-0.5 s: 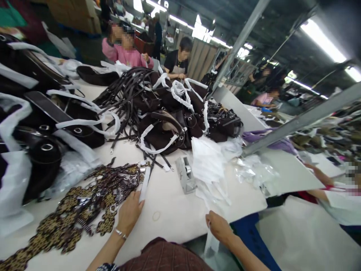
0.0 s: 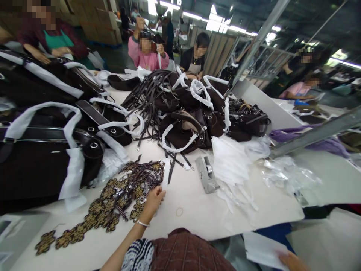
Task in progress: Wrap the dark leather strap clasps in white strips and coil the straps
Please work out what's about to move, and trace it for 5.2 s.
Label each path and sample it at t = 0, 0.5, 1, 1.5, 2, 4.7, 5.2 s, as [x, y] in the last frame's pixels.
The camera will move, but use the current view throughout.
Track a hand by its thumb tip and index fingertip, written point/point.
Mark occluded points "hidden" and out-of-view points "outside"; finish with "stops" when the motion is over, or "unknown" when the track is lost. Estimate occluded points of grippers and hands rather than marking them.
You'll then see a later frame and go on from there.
small white wrapping sheet: [265, 250] [268, 229] [267, 212] hidden hidden hidden hidden
narrow white wrapping strip: [166, 175] [178, 186] [200, 195] [213, 160] [186, 148] hidden hidden
left hand: [165, 190]/[163, 194] [178, 200]/[174, 202] [198, 210]/[193, 208] unknown
right hand: [279, 254]/[279, 262] [272, 213]/[268, 206] [206, 208]/[200, 200] [210, 169]/[208, 174] [187, 156]/[187, 147] unknown

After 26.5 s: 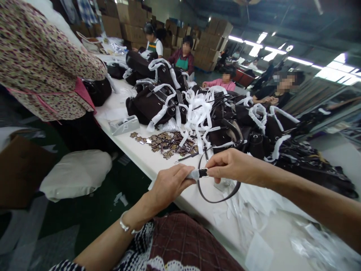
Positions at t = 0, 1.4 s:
right hand: [208, 173]/[208, 177] [215, 178]/[215, 182]

